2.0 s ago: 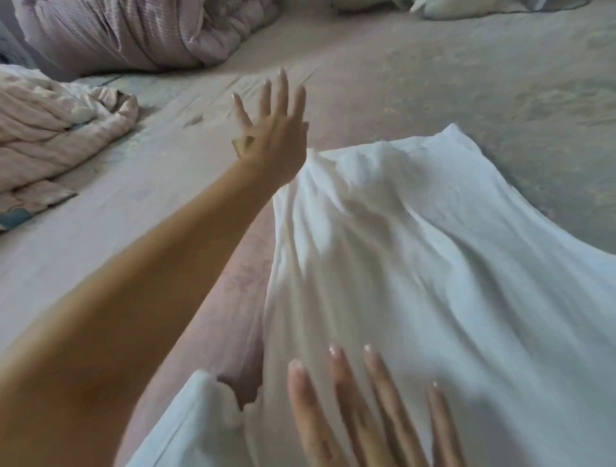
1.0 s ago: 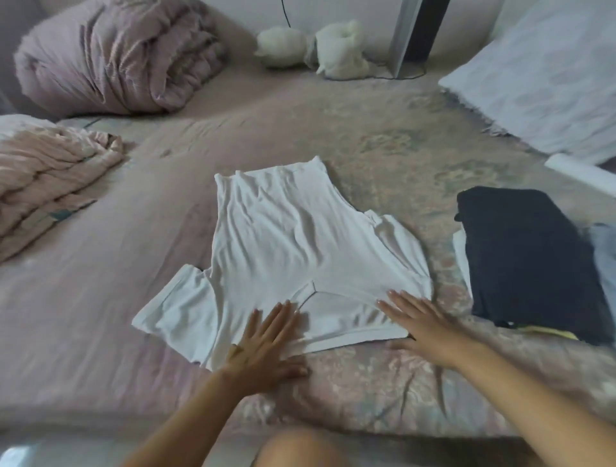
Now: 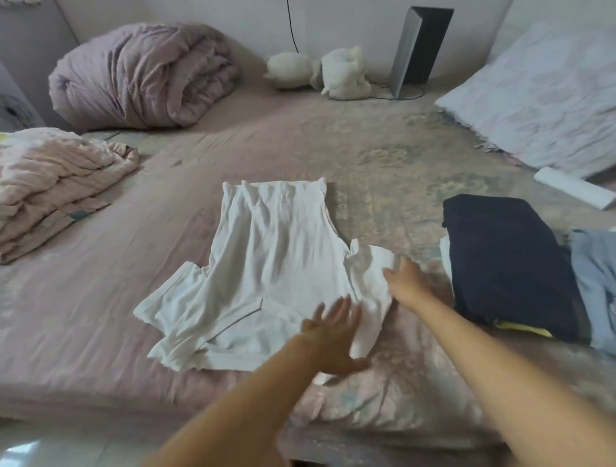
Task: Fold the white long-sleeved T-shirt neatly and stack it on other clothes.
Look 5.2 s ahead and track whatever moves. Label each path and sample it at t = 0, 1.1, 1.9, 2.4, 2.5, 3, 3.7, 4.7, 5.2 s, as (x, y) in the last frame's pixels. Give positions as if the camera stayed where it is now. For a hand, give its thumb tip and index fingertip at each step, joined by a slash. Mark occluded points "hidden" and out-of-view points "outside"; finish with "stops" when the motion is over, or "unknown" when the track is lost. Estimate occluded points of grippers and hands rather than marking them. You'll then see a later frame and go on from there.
white T-shirt: (279, 274) (289, 271) (289, 271) (314, 262) (315, 266) (307, 278) (296, 273) (309, 271) (312, 273)
left hand: (370, 352)/(355, 297) (240, 376)/(238, 313) (138, 276)/(135, 276) (293, 301)/(286, 272) (272, 299)/(261, 270) (273, 282)/(255, 268) (272, 289)/(258, 268) (316, 289)/(320, 276) unknown
right hand: (384, 267)/(396, 263) (339, 340)/(334, 307) (193, 363)/(202, 332) (307, 277)/(309, 289) (307, 289)/(313, 286) (278, 227)/(280, 227) (255, 188)/(255, 184) (280, 182)/(280, 182) unknown

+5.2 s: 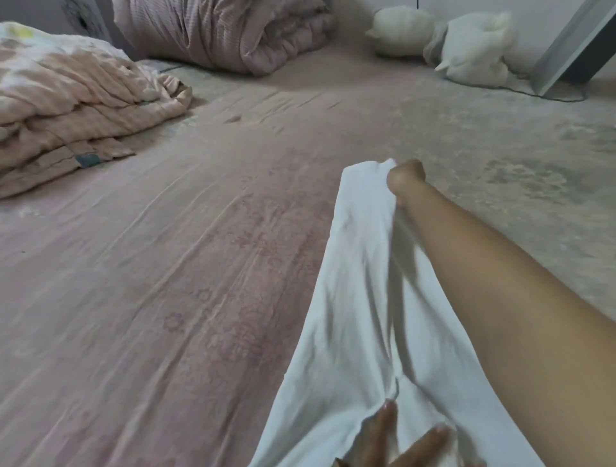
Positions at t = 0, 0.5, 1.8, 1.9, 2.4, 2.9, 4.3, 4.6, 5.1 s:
white T-shirt: (383, 337) (387, 341) (398, 380) (422, 392) (473, 457) (392, 411) (368, 394) (369, 416) (362, 432)

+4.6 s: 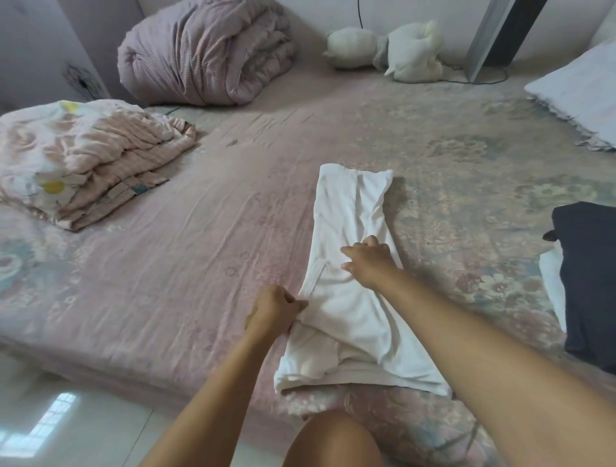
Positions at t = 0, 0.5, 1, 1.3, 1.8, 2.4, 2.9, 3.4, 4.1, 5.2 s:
white T-shirt: (351, 284) (348, 288) (360, 278) (360, 278) (357, 275) (349, 257) (353, 258) (351, 262) (352, 278) (355, 251)
left hand: (305, 299)/(297, 309) (305, 309)/(293, 311) (330, 328)/(330, 295) (355, 278)/(348, 260) (374, 280)/(368, 260) (373, 277)/(369, 251) (355, 275)/(351, 262) (374, 272)/(368, 254) (335, 362)/(343, 314) (317, 242)/(311, 253)
right hand: (342, 260)/(344, 254) (331, 280)/(334, 262) (385, 334)/(372, 335) (372, 355)/(376, 345) (381, 184)/(386, 190) (354, 173)/(353, 174) (371, 167)/(374, 170) (345, 187)/(357, 175) (405, 338)/(400, 319) (396, 245)/(402, 251)

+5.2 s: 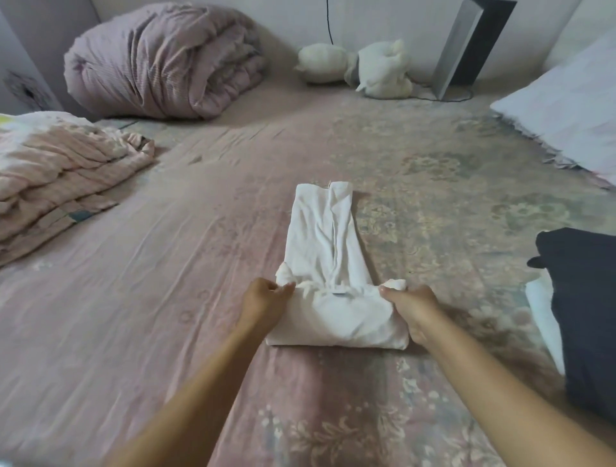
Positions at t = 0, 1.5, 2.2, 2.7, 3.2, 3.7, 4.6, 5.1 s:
white T-shirt: (332, 284) (343, 372) (333, 287) (331, 299) (329, 303) (330, 307) (330, 301) (330, 308)
left hand: (288, 277)/(282, 292) (299, 446)/(300, 405) (288, 290)/(284, 308) (279, 303)/(261, 291) (278, 257)/(274, 259) (310, 236)/(303, 235) (316, 233)/(307, 229) (299, 232)/(298, 229)
right hand: (377, 278)/(383, 283) (411, 439)/(390, 385) (378, 284)/(372, 293) (370, 282)/(373, 292) (379, 246)/(375, 245) (339, 231)/(342, 230) (334, 209)/(337, 217) (341, 231)/(342, 219)

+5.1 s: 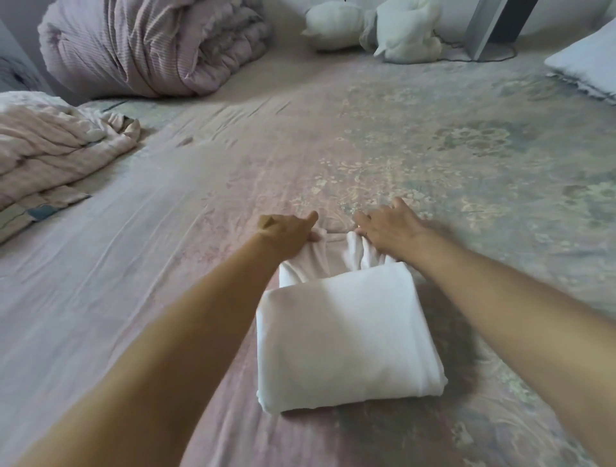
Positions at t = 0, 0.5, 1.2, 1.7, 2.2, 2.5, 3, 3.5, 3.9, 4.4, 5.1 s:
white T-shirt: (346, 327) (349, 325) (352, 307) (334, 269) (351, 295) (354, 293) (351, 297) (351, 297) (410, 366) outside outside
left hand: (305, 228)/(304, 223) (327, 258)/(332, 231) (318, 353)/(313, 333) (277, 263)/(277, 285) (270, 289)/(260, 297) (279, 245)/(271, 268) (301, 238)/(286, 211) (355, 346)/(342, 282) outside/(452, 438) outside outside
right hand: (359, 224)/(361, 208) (355, 248)/(352, 225) (421, 324)/(405, 316) (372, 250)/(387, 258) (427, 271)/(441, 271) (407, 230)/(415, 254) (392, 241)/(403, 217) (364, 316)/(376, 265) (463, 340)/(446, 352) outside outside

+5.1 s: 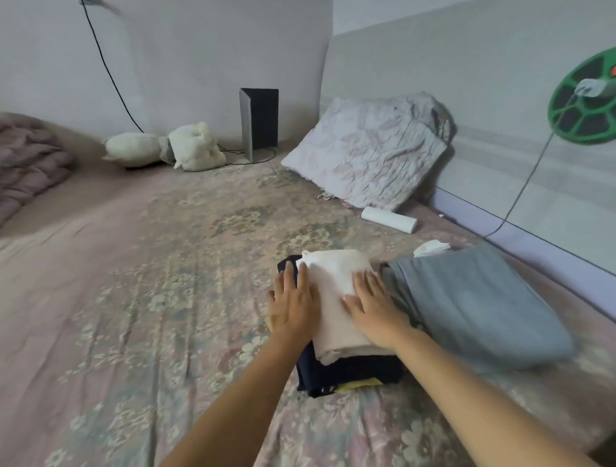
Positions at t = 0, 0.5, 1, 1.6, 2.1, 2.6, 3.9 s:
white T-shirt: (337, 300) (333, 301) (333, 309) (324, 308) (335, 313) (472, 239) (470, 286)
folded dark navy clothes bundle: (346, 366) (346, 366) (343, 370) (333, 369) (341, 392) (494, 314) (459, 348)
left hand: (315, 276)/(302, 256) (311, 273)/(301, 287) (324, 294)/(312, 309) (317, 299)/(316, 314) (324, 299)/(324, 312) (459, 233)/(442, 255) (471, 260)/(477, 245)
right hand: (343, 290)/(355, 266) (346, 276)/(356, 261) (340, 291)/(365, 293) (328, 298)/(337, 306) (342, 304)/(349, 308) (502, 209)/(477, 234) (466, 286)/(485, 257)

